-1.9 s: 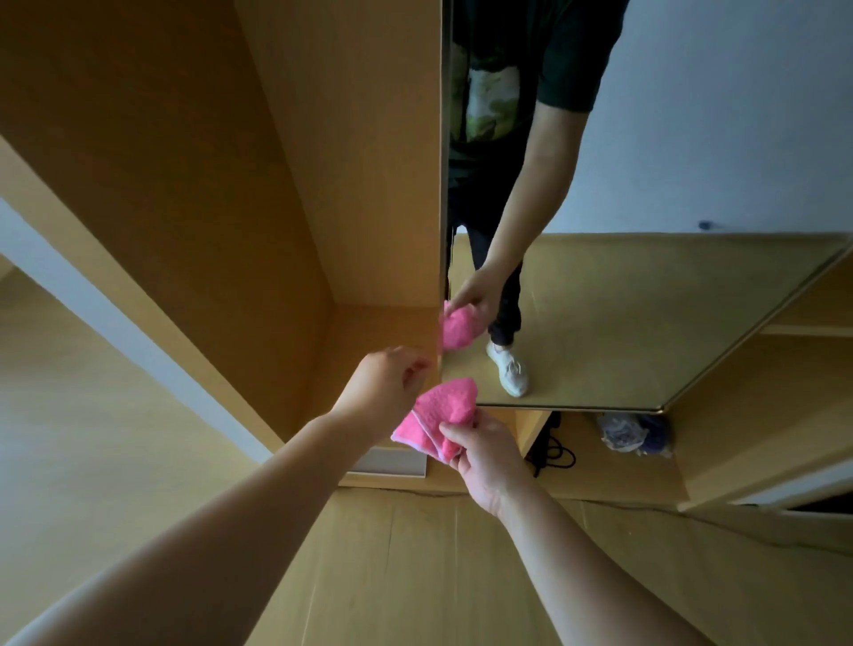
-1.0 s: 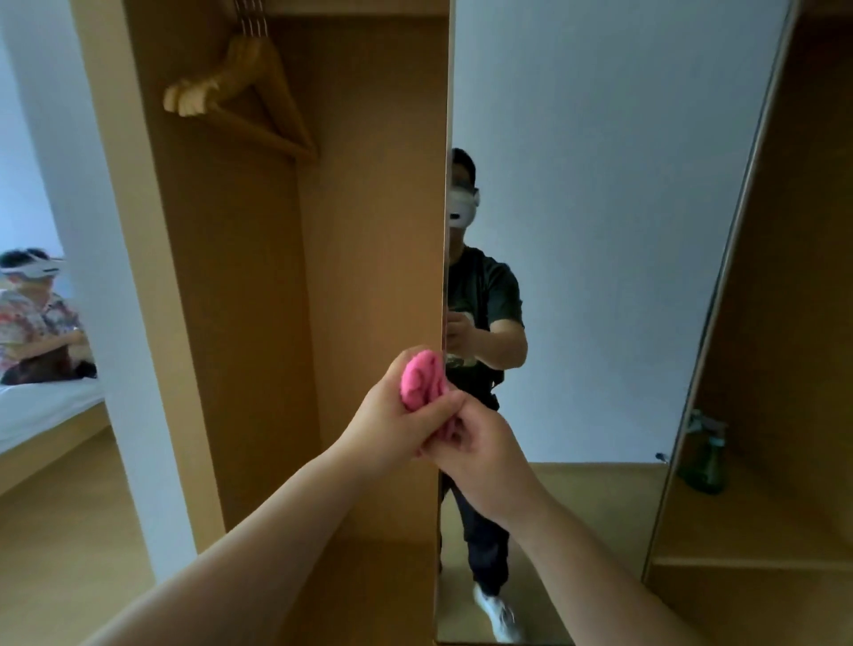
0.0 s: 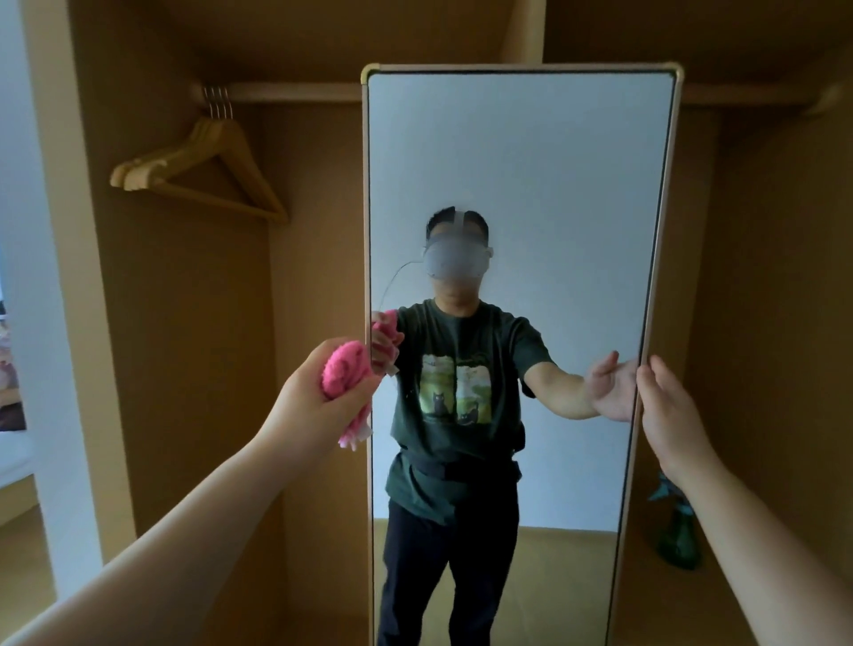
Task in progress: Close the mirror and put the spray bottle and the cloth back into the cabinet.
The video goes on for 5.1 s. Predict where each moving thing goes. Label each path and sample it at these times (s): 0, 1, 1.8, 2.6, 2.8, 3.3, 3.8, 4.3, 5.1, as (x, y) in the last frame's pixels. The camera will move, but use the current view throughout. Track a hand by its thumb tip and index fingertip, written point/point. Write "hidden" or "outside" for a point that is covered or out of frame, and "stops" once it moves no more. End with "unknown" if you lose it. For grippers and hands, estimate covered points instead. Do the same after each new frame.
pink cloth: (348, 384) (325, 373) (339, 356) (351, 356) (358, 363) (532, 440) (643, 482) (625, 473) (627, 480)
framed full-length mirror: (507, 380) (479, 382) (473, 366) (470, 354) (469, 360) (473, 430) stops
green spray bottle: (678, 527) (678, 527) (678, 527) (678, 527) (678, 527) (678, 527) (678, 527) (678, 527) (694, 516)
left hand: (377, 380)/(368, 350) (350, 366)/(345, 343) (359, 350)/(355, 333) (369, 355)/(365, 337) (378, 364)/(375, 345) (558, 446)/(555, 415) (671, 487)/(657, 453) (646, 478)/(634, 454) (643, 484)/(630, 464)
right hand: (640, 357)/(639, 352) (518, 414)/(541, 373) (463, 377)/(506, 317) (451, 356)/(494, 305) (456, 363)/(488, 305) (645, 452)/(647, 410) (782, 499)/(777, 461) (731, 513)/(733, 475) (681, 499)/(686, 500)

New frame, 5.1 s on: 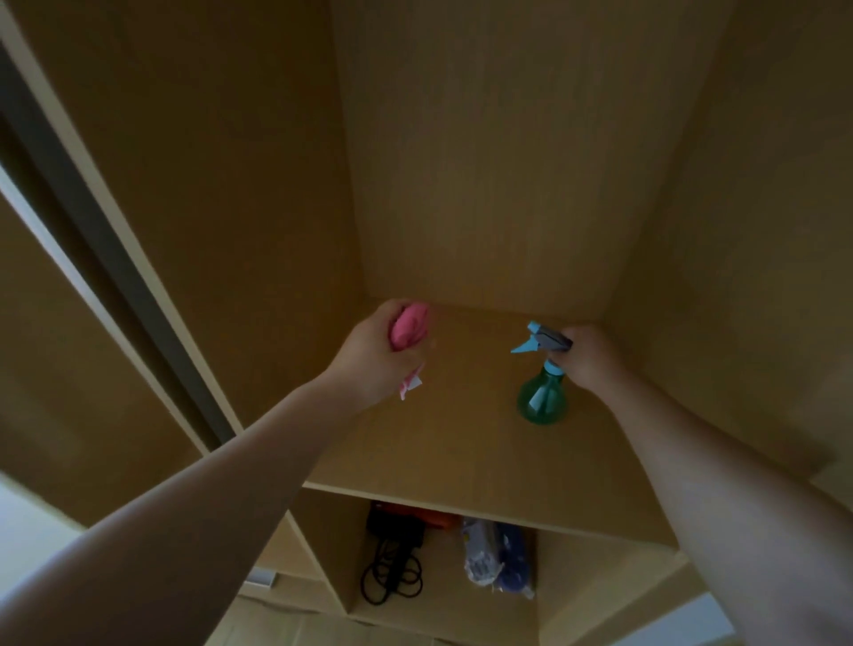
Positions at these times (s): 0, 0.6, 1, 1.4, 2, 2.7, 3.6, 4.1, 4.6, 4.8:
pink cloth: (411, 333) (243, 389) outside outside outside (20, 611) (197, 604) (210, 592) (210, 603) (199, 620)
green spray bottle: (545, 378) (454, 431) (159, 641) outside outside (121, 639) (279, 603) (302, 571) stops
left hand: (434, 340)/(427, 310) (272, 412)/(277, 353) outside/(9, 454) outside outside (37, 619)/(38, 593) (206, 612)/(206, 592) (219, 598)/(217, 581) (219, 610)/(217, 593) (208, 623)/(212, 609)
right hand: (550, 354)/(553, 356) (482, 389)/(486, 394) (217, 523)/(109, 536) outside outside (115, 627)/(107, 618) (277, 592)/(279, 584) (299, 561)/(303, 550) (301, 569)/(315, 547) (254, 612)/(258, 594)

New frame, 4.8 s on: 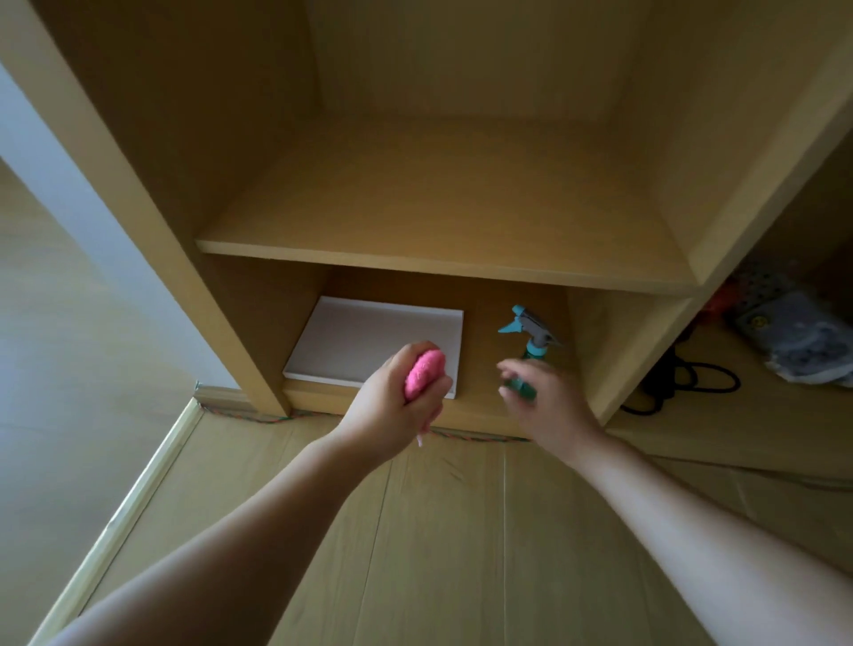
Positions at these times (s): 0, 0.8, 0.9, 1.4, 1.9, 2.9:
pink cloth: (424, 376) (439, 423) (435, 425) (370, 405) (374, 394) (374, 357)
left hand: (451, 378)/(449, 356) (424, 428)/(419, 373) (412, 423)/(414, 379) (362, 370)/(365, 382) (328, 385)/(339, 380) (332, 377)/(349, 348)
right hand: (503, 388)/(497, 361) (491, 377)/(480, 342) (468, 392)/(461, 364) (419, 378)/(411, 394) (419, 350)/(410, 350) (395, 383)/(401, 365)

